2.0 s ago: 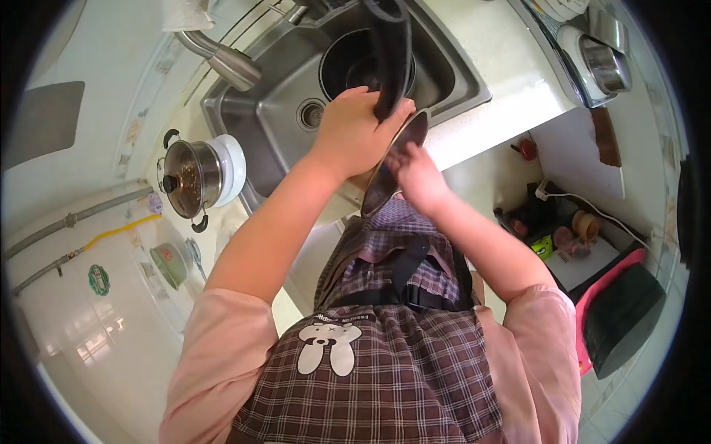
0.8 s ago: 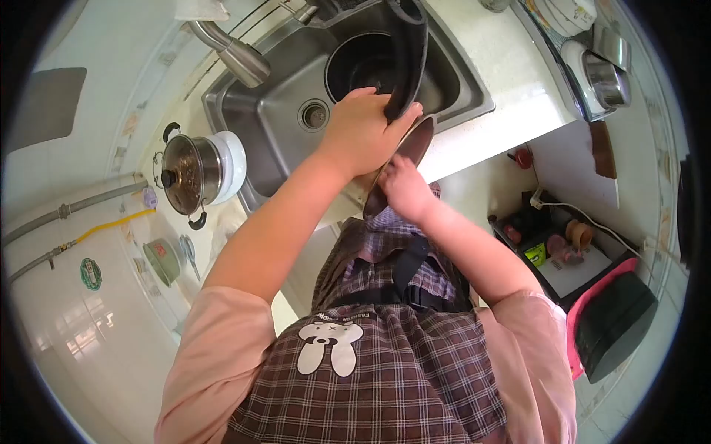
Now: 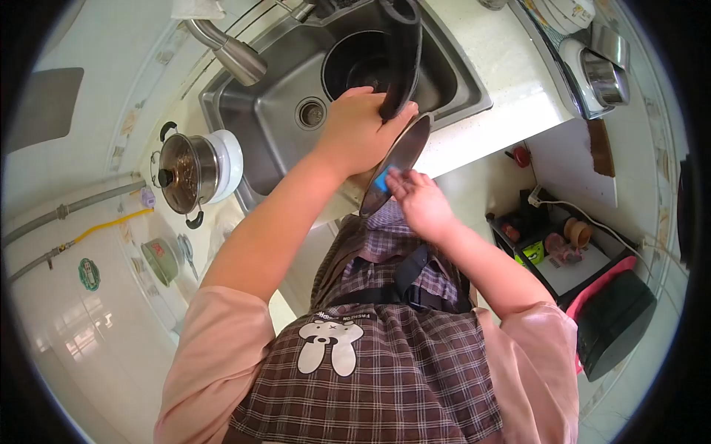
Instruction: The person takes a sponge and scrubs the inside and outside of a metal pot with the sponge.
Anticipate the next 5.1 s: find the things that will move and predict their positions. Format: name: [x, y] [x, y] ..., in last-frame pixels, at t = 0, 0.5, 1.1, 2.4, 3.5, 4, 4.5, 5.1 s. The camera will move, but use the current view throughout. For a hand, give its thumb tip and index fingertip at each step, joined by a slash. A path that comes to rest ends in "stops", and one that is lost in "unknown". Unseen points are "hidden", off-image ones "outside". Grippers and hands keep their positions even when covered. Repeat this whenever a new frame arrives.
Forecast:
small blue sponge: [384, 179] [385, 180] [385, 181] hidden [367, 181] [348, 199] [366, 170] hidden
left hand: [415, 109]/[407, 111] [413, 113]/[408, 111] [410, 110]/[403, 111] [422, 104]/[410, 107] [398, 127]/[402, 130] [405, 130]/[407, 133] [397, 111]/[402, 117] [397, 100]/[402, 108]
right hand: [403, 200]/[391, 173] [392, 188]/[378, 163] [404, 204]/[393, 177] [385, 190]/[381, 173] [384, 200]/[373, 182] [357, 206]/[341, 194] [369, 177]/[369, 171] [386, 152]/[384, 143]

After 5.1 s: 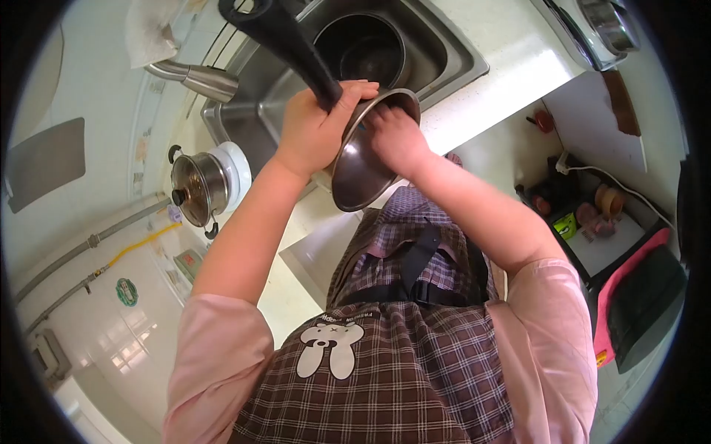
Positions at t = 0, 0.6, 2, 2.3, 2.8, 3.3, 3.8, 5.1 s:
steel saucepan with black handle: [366, 142] [364, 141] [357, 149] [359, 152] [355, 148] [356, 149] [352, 138] [356, 131]
small blue sponge: hidden hidden [342, 197] [365, 167] [363, 185] [364, 170] [379, 153] [323, 80]
left hand: [354, 87]/[369, 94] [357, 91]/[372, 99] [343, 110]/[358, 111] [357, 120]/[369, 122] [350, 122]/[363, 122] [338, 104]/[355, 103] [290, 80]/[319, 85] [292, 86]/[314, 100]
right hand: [378, 140]/[376, 131] [370, 146]/[363, 133] [359, 210]/[338, 191] [382, 182]/[372, 174] [382, 203]/[366, 183] [386, 190]/[370, 167] [406, 184]/[384, 152] [348, 128]/[329, 81]

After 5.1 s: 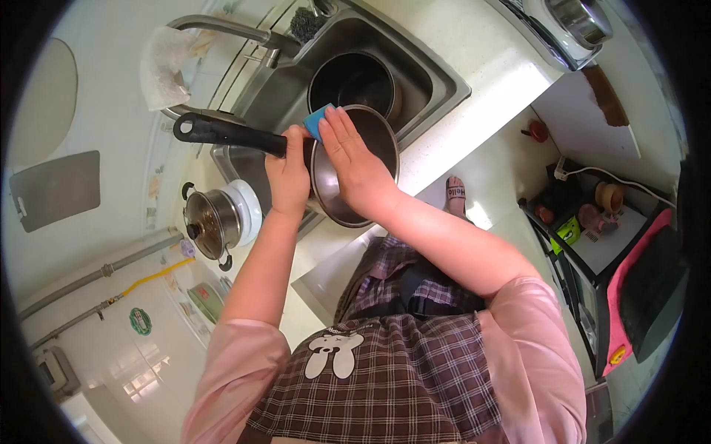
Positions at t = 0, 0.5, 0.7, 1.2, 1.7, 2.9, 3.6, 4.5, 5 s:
steel saucepan with black handle: [351, 164] [355, 166] [351, 164] [354, 162] [353, 162] [344, 162] [340, 164] [357, 186] [356, 178]
small blue sponge: [319, 121] [309, 111] [365, 102] [372, 113] [300, 114] [363, 102] [381, 132] hidden hidden
left hand: [292, 128]/[313, 139] [298, 133]/[312, 149] [289, 130]/[308, 146] [291, 122]/[308, 142] [292, 124]/[309, 137] [287, 123]/[305, 141] [292, 123]/[310, 140] [335, 226]/[325, 194] [345, 175]/[361, 158]
right hand: [344, 162]/[323, 122] [334, 148]/[322, 107] [374, 136]/[376, 99] [372, 141]/[383, 101] [331, 158]/[307, 116] [374, 140]/[372, 101] [385, 155]/[387, 124] [389, 207]/[388, 214] [400, 171]/[388, 148]

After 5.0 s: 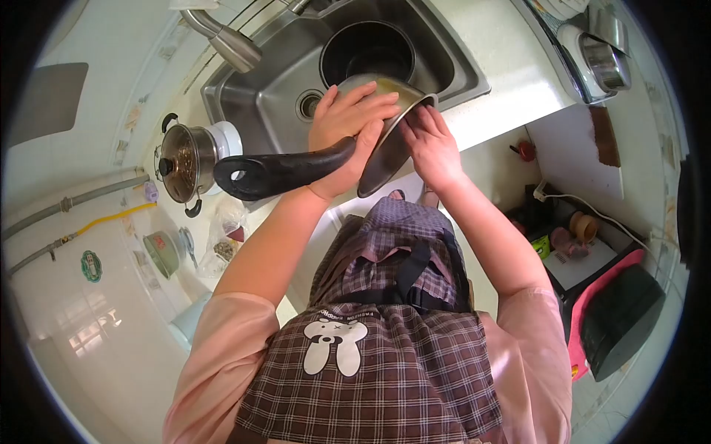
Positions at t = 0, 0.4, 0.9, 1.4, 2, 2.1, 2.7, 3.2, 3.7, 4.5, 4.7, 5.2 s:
steel saucepan with black handle: [386, 129] [386, 124] [380, 123] [384, 123] [389, 131] [390, 131] [380, 138] [363, 142] [384, 157] [386, 143] [394, 120] [401, 115]
small blue sponge: hidden hidden [364, 173] [367, 169] [419, 131] [405, 153] [385, 155] [367, 158] hidden hidden hidden [392, 142]
left hand: [378, 122]/[393, 111] [376, 119]/[392, 112] [368, 118]/[386, 113] [378, 115]/[395, 112] [391, 108]/[410, 107] [397, 109]/[413, 109] [350, 142]/[367, 124] [305, 167]/[307, 130] [382, 150]/[402, 112] [378, 186]/[364, 109] [390, 144]/[374, 77] [413, 108]/[411, 65]
right hand: [412, 142]/[406, 117] [370, 182]/[353, 167] [389, 188]/[369, 168] [391, 194]/[373, 160] [431, 163]/[415, 123] [422, 179]/[407, 139] [349, 214]/[337, 176] [380, 177]/[372, 156] [396, 184]/[384, 160] [398, 186]/[387, 162] [393, 175]/[383, 151] [401, 172]/[393, 145]

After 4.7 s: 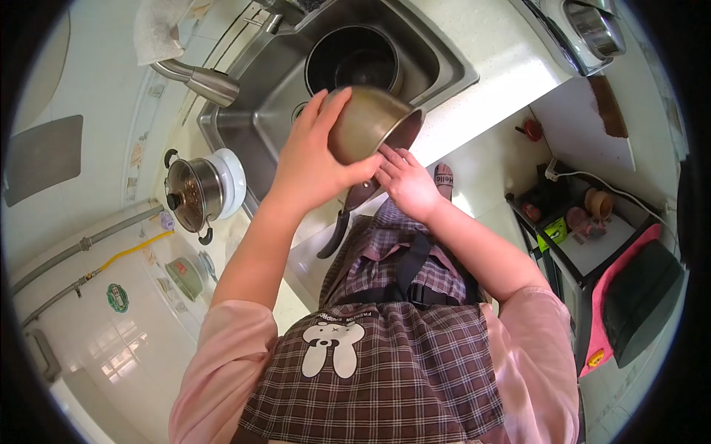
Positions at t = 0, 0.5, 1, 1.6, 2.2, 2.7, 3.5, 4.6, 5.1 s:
steel saucepan with black handle: [371, 135] [379, 128] [377, 123] [379, 116] [386, 99] [390, 102] [389, 102] [386, 101] [383, 104]
small blue sponge: hidden [382, 150] [389, 146] [397, 141] [377, 129] [389, 121] [393, 113] [373, 139] [399, 129]
left hand: [371, 161]/[344, 94] [389, 120]/[381, 74] [400, 101]/[391, 64] [403, 84]/[386, 55] [408, 57]/[391, 45] [416, 62]/[396, 45] [414, 66]/[399, 46] [410, 67]/[393, 47] [405, 63]/[389, 47]
right hand: [389, 184]/[375, 160] [395, 179]/[384, 153] [392, 154]/[383, 130] [403, 172]/[397, 145] [391, 156]/[375, 137] [415, 143]/[394, 122] [413, 125]/[396, 109] [384, 176]/[366, 147] [416, 167]/[393, 137]

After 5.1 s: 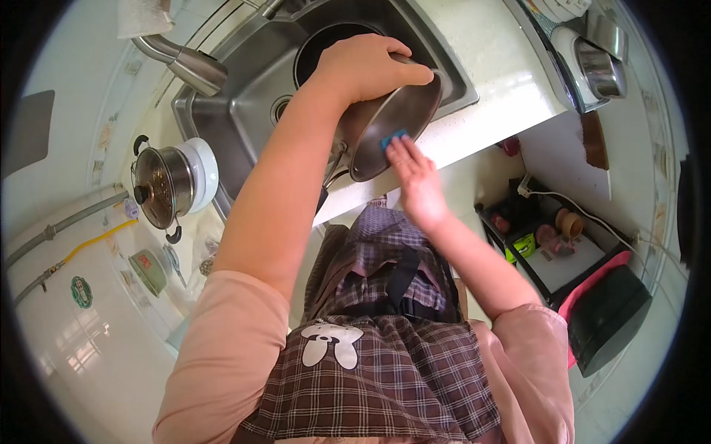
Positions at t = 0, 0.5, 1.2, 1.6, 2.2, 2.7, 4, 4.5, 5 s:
steel saucepan with black handle: [388, 118] [387, 118] [382, 115] [381, 114] [379, 113] [382, 125] [377, 134] [369, 135] [376, 133]
small blue sponge: [393, 141] [402, 135] [391, 142] [403, 137] [419, 101] [369, 144] hidden hidden [357, 181]
left hand: [423, 80]/[401, 56] [418, 76]/[399, 54] [403, 70]/[393, 55] unknown
right hand: [405, 182]/[387, 150] [417, 170]/[402, 138] [408, 179]/[391, 148] [416, 174]/[402, 141] [428, 141]/[419, 107] [387, 176]/[372, 147] [375, 183]/[362, 162] [364, 176]/[351, 157] [374, 195]/[359, 173]

